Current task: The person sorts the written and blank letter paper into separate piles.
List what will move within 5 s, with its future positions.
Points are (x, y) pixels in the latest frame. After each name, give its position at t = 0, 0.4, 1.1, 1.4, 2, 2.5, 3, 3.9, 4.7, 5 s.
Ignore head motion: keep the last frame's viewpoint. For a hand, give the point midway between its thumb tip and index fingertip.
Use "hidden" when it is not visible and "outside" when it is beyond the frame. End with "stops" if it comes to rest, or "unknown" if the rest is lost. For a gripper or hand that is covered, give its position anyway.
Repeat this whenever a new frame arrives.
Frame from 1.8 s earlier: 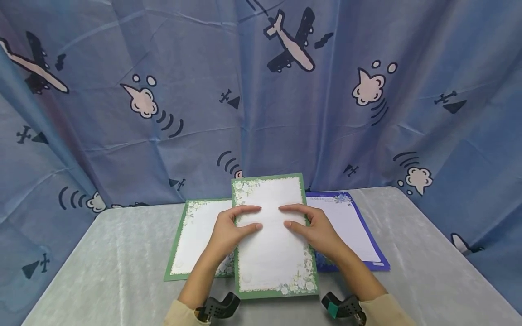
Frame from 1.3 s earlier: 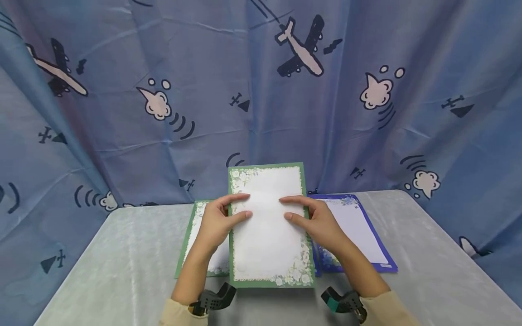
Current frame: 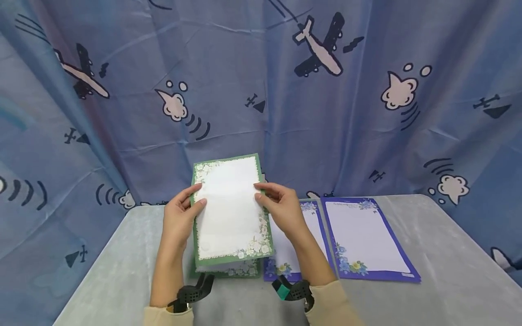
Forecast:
green-bordered blank letter paper: (231, 207) (226, 219) (227, 236) (228, 238) (232, 237) (234, 237) (232, 237) stops
left hand: (212, 192) (212, 201) (217, 217) (220, 219) (224, 222) (224, 225) (225, 226) (222, 222) (272, 224) (278, 227)
right hand: (264, 191) (259, 203) (257, 223) (259, 225) (261, 227) (262, 227) (261, 230) (263, 224) (296, 227) (314, 225)

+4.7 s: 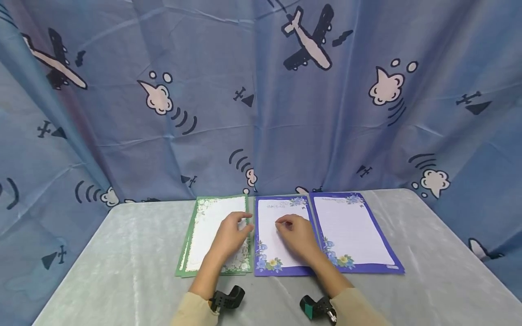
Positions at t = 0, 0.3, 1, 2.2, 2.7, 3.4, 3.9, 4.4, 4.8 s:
purple-bordered written letter paper: (285, 234) (285, 234) (288, 234) (284, 236) (286, 233) (292, 228) (300, 220) (327, 206) (351, 200)
left hand: (261, 220) (267, 223) (271, 227) (272, 231) (273, 227) (279, 222) (282, 210) (304, 193) (327, 189)
right hand: (285, 223) (303, 220) (315, 223) (314, 222) (310, 221) (313, 214) (327, 201) (357, 186) (382, 182)

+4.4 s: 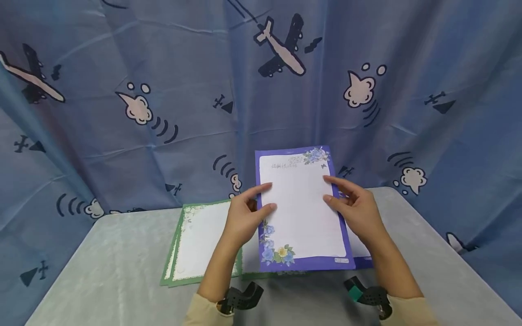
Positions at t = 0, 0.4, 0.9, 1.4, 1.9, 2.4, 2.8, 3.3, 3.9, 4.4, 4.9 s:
purple-bordered written letter paper: (301, 206) (323, 201) (333, 196) (336, 203) (336, 215) (330, 224) (329, 229) (327, 230) (334, 232) stops
left hand: (282, 196) (303, 190) (313, 192) (316, 201) (317, 213) (315, 222) (314, 227) (313, 229) (318, 230) (318, 227) (285, 224)
right hand: (333, 186) (356, 181) (367, 183) (369, 187) (363, 198) (358, 208) (354, 213) (355, 217) (358, 214) (354, 212) (317, 212)

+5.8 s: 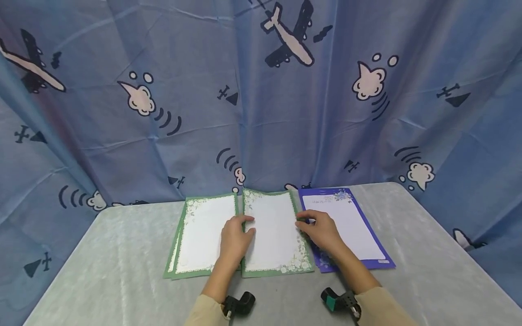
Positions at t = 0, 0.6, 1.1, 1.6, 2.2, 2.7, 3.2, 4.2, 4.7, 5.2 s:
green-bordered blank letter paper: (274, 231) (272, 231) (277, 225) (271, 222) (244, 212) (221, 211) (210, 219) (211, 234) stops
left hand: (263, 224) (262, 219) (266, 214) (263, 210) (235, 202) (215, 199) (204, 203) (204, 220) (205, 222) (200, 222)
right hand: (305, 220) (304, 219) (302, 212) (295, 210) (271, 200) (244, 195) (237, 208) (238, 222) stops

